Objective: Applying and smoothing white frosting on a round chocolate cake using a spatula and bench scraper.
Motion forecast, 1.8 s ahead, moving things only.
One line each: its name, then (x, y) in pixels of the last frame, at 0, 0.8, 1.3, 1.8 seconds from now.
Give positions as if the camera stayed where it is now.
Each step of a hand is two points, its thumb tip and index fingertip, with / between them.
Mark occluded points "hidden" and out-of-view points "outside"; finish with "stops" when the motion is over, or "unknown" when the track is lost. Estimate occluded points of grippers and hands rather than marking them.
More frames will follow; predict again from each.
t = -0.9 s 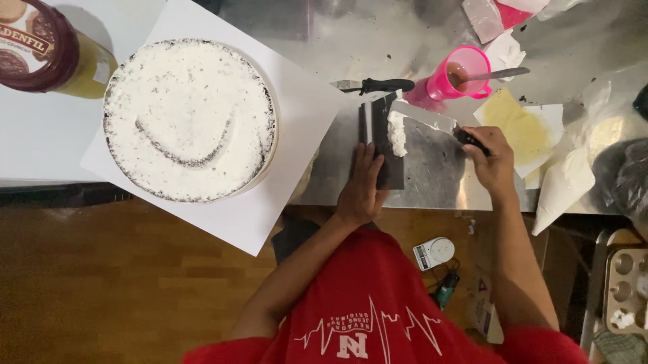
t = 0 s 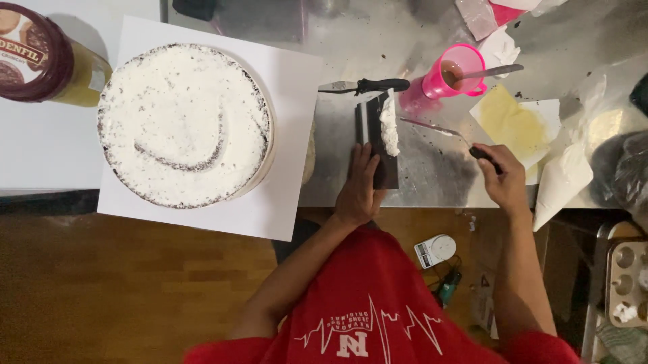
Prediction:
offset spatula with wide blade and black handle: (458, 138) (448, 140) (443, 155) (443, 155)
metal bench scraper: (378, 140) (390, 144) (386, 149) (386, 149)
white frosted round cake on square white board: (190, 126) (190, 126) (187, 136) (161, 170)
left hand: (387, 186)/(376, 156) (385, 190)/(382, 157) (224, 250)/(217, 242) (188, 264)/(182, 249)
right hand: (481, 159)/(476, 145) (453, 147)/(453, 130) (318, 187)/(313, 166) (315, 207)/(305, 168)

